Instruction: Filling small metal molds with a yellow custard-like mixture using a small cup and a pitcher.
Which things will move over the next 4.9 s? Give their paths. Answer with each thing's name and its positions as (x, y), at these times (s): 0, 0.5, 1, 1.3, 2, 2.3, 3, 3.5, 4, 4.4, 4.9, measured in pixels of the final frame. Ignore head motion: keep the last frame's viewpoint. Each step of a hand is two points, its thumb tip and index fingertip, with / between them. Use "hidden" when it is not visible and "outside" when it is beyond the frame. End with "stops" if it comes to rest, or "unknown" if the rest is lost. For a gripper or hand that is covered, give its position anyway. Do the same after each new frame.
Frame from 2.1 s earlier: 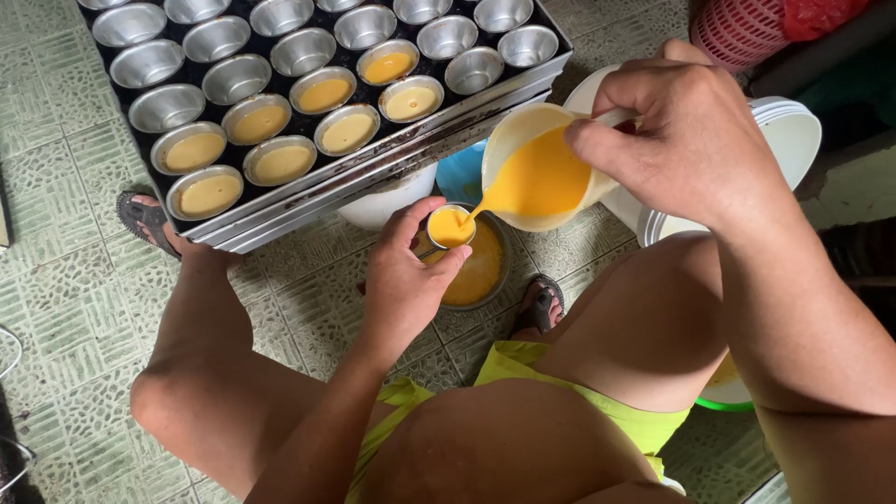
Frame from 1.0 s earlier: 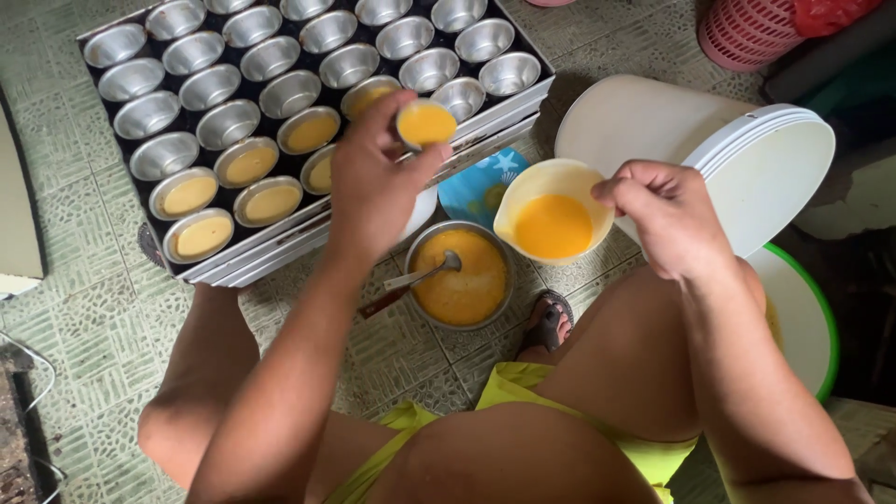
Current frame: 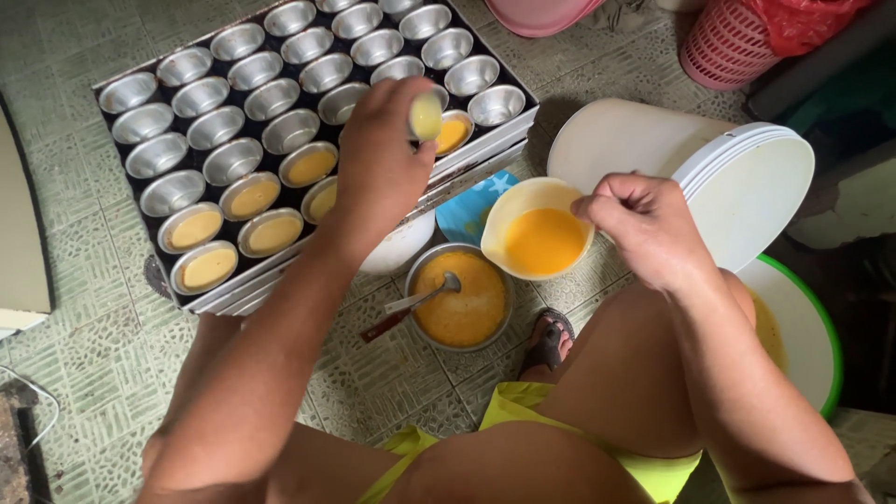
small metal cup: (423, 118) (437, 261) (432, 273) (429, 271) (432, 269) (436, 266) (427, 171) (387, 90) (402, 160) (416, 223) (413, 270)
translucent plastic pitcher: (539, 228) (509, 220) (496, 222) (496, 222) (498, 222) (502, 223) (555, 216) (550, 234) (545, 223) (513, 216) (475, 221)
left hand: (427, 148)/(430, 91) (449, 287)/(429, 239) (445, 297)/(424, 251) (443, 297)/(420, 252) (445, 296)/(422, 249) (449, 293)/(427, 246) (446, 196)/(417, 141) (383, 113)/(383, 66) (425, 108)/(437, 85) (432, 248)/(414, 195) (427, 295)/(402, 247)
right hand: (584, 208)/(596, 233) (546, 196)/(562, 198) (529, 195)/(549, 193) (529, 194)/(548, 194) (530, 197)/(547, 195) (535, 197)/(553, 199) (605, 189)/(602, 201) (599, 212)/(596, 226) (593, 201)/(597, 221) (555, 191)/(574, 205) (501, 195)/(518, 187)

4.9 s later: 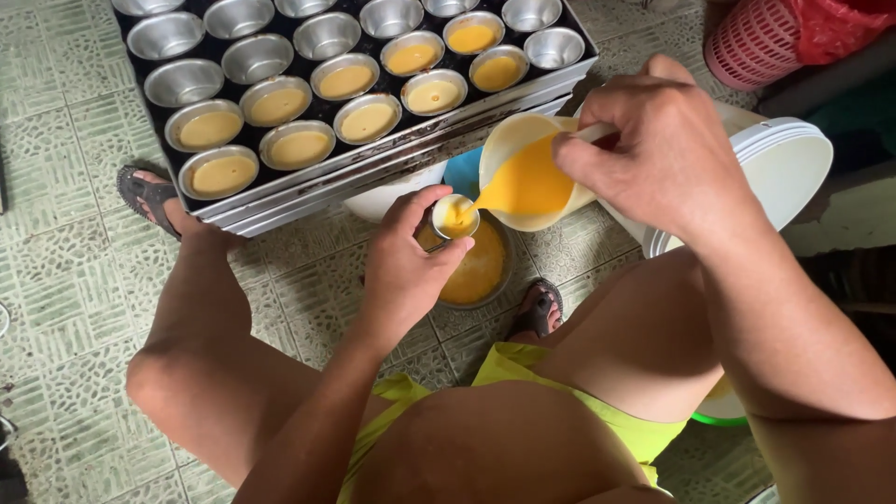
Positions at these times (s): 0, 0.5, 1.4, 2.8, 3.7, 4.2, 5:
small metal cup: (455, 217) (448, 222) (459, 214) hidden (481, 208) (479, 213) (479, 204)
translucent plastic pitcher: (535, 171) (534, 169) (553, 164) (589, 195) (559, 171) (564, 162) (577, 152)
left hand: (465, 246)/(448, 191) (459, 250)/(440, 197) (471, 244)/(453, 189) (161, 92)/(173, 42) (491, 239)/(478, 182) (489, 242)/(474, 190) (493, 234)/(472, 180)
right hand: (573, 145)/(589, 139) (575, 142)/(589, 136) (597, 132)/(619, 156) (645, 172)/(637, 178) (600, 152)/(610, 142) (609, 133)/(618, 123) (629, 122)/(645, 144)

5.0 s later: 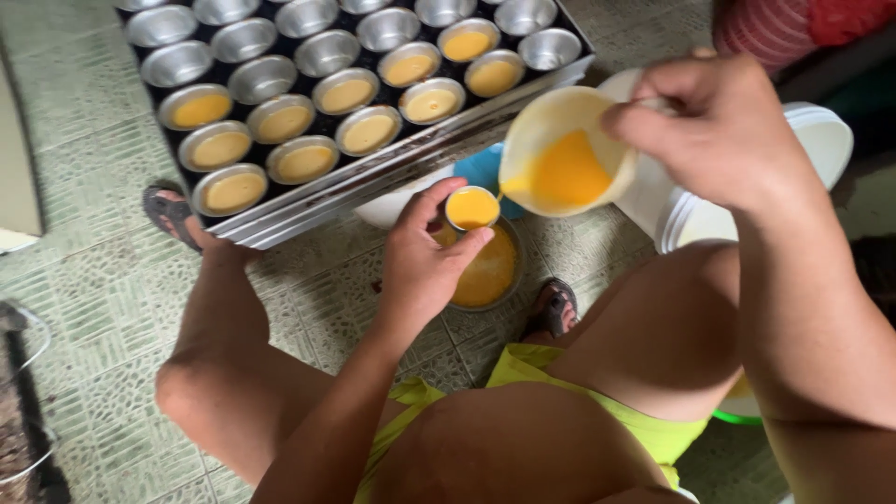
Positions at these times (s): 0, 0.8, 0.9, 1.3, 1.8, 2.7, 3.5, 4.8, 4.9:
small metal cup: (472, 209) (246, 88) (234, 87) (273, 93) (331, 101) (482, 213) (480, 202) hidden hidden
translucent plastic pitcher: (566, 151) (605, 183) (604, 184) (601, 176) (573, 154) (554, 159) (575, 147) (594, 189) (592, 189)
left hand: (487, 237)/(464, 185) (270, 108)/(231, 65) (260, 107)/(221, 68) (238, 94)/(250, 55) (354, 135)/(325, 86) (493, 242)/(475, 192) (495, 230)/(471, 179) (287, 43)/(315, 2) (304, 41)/(321, 10)
right hand: (616, 118)/(634, 139) (664, 157)/(658, 168) (661, 158)/(654, 166) (655, 148)/(650, 159) (624, 123)/(641, 148) (590, 132)/(608, 120) (627, 115)/(647, 138) (648, 165)/(646, 178) (648, 163)/(645, 175)

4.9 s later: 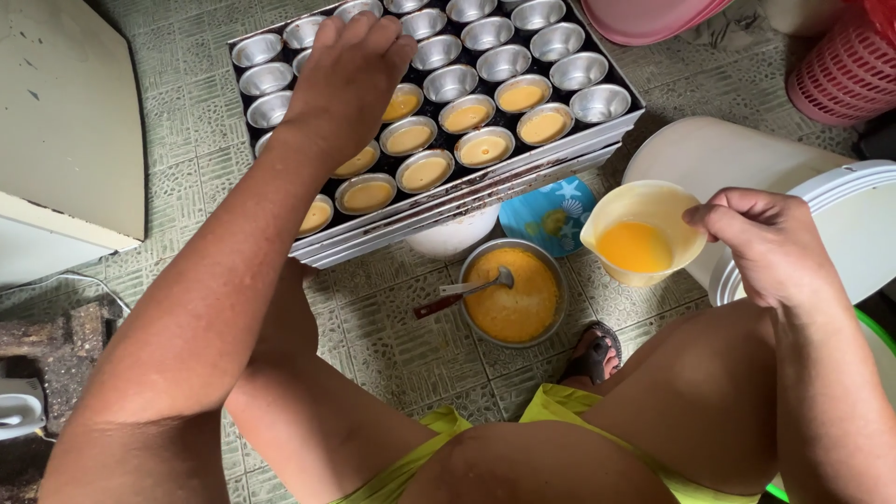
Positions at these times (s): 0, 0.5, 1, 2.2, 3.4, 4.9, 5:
small metal cup: hidden (448, 129) (526, 238) (520, 239) (471, 98) (524, 244) (530, 248)
translucent plastic pitcher: (643, 232) (634, 205) (590, 206) (590, 201) (649, 230) (566, 215) (554, 205)
left hand: (380, 77)/(398, 51) (469, 160)/(450, 110) (534, 266)/(523, 215) (530, 268)/(515, 218) (487, 119)/(462, 76) (535, 271)/(522, 227) (540, 273)/(524, 228)
right hand: (705, 212)/(701, 224) (691, 184)/(711, 212) (617, 185)/(636, 178) (620, 182)/(648, 175) (712, 211)/(703, 226) (577, 214)/(600, 195) (564, 220)/(586, 196)

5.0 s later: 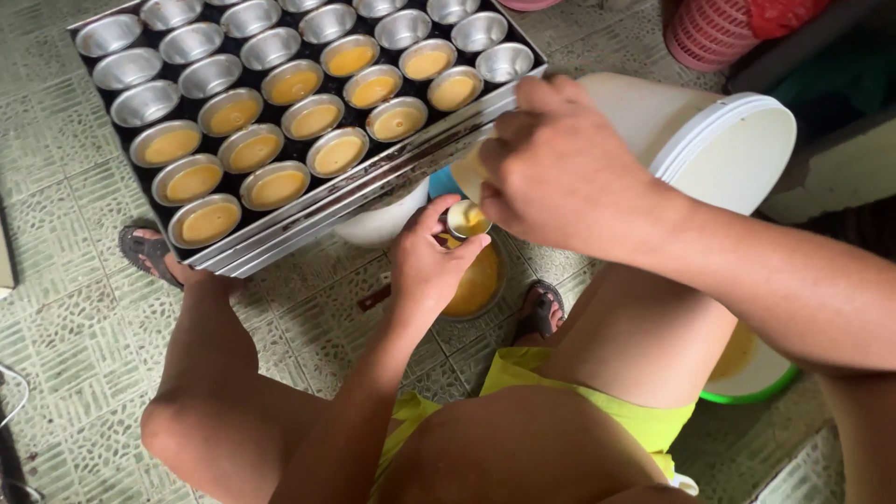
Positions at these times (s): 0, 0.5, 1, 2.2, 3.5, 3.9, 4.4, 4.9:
small metal cup: (468, 220) (461, 216) (489, 169) (805, 88) (825, 100) (826, 98) (815, 95) (800, 101)
translucent plastic pitcher: (477, 171) (502, 173) (706, 117) (635, 130) (650, 111) (647, 109) (635, 136) (622, 166)
left hand: (483, 242)/(458, 201) (478, 239)/(454, 196) (497, 201)/(479, 151) (792, 121)/(808, 64) (813, 130)/(830, 81) (812, 129)/(831, 79) (799, 126)/(821, 77) (790, 128)/(801, 82)
right hand: (491, 184)/(506, 156) (522, 153)/(542, 152) (806, 118)/(784, 128) (636, 163)/(634, 160) (627, 193)/(625, 190) (616, 225)/(614, 224) (636, 162)/(632, 163) (640, 165)/(635, 169)

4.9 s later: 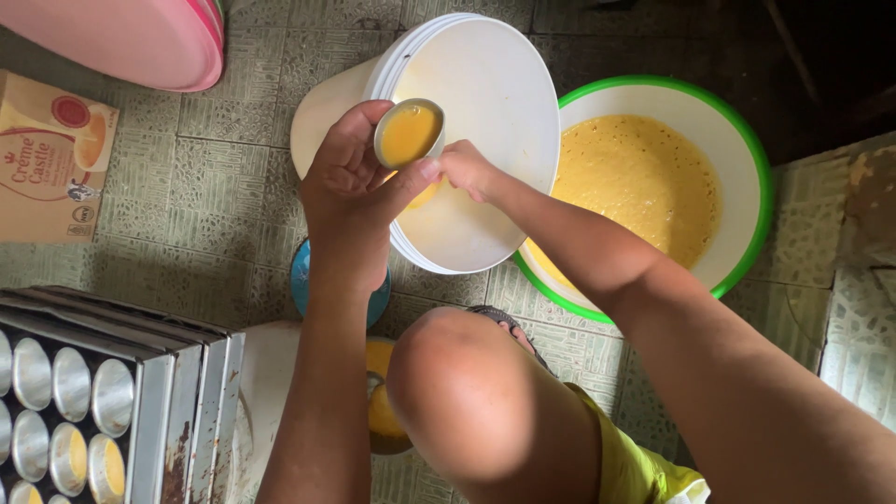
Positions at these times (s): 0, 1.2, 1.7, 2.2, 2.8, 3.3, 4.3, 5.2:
small metal cup: (409, 134) (191, 499) outside outside outside outside outside outside
translucent plastic pitcher: (420, 189) (633, 182) (700, 157) (450, 124) outside outside outside (369, 334)
left hand: (427, 177)/(390, 110) outside/(195, 494) outside outside outside outside outside outside
right hand: (435, 171)/(436, 176) (717, 186)/(701, 193) (767, 135)/(760, 143) (532, 115)/(500, 93) outside outside outside (384, 303)/(376, 303)

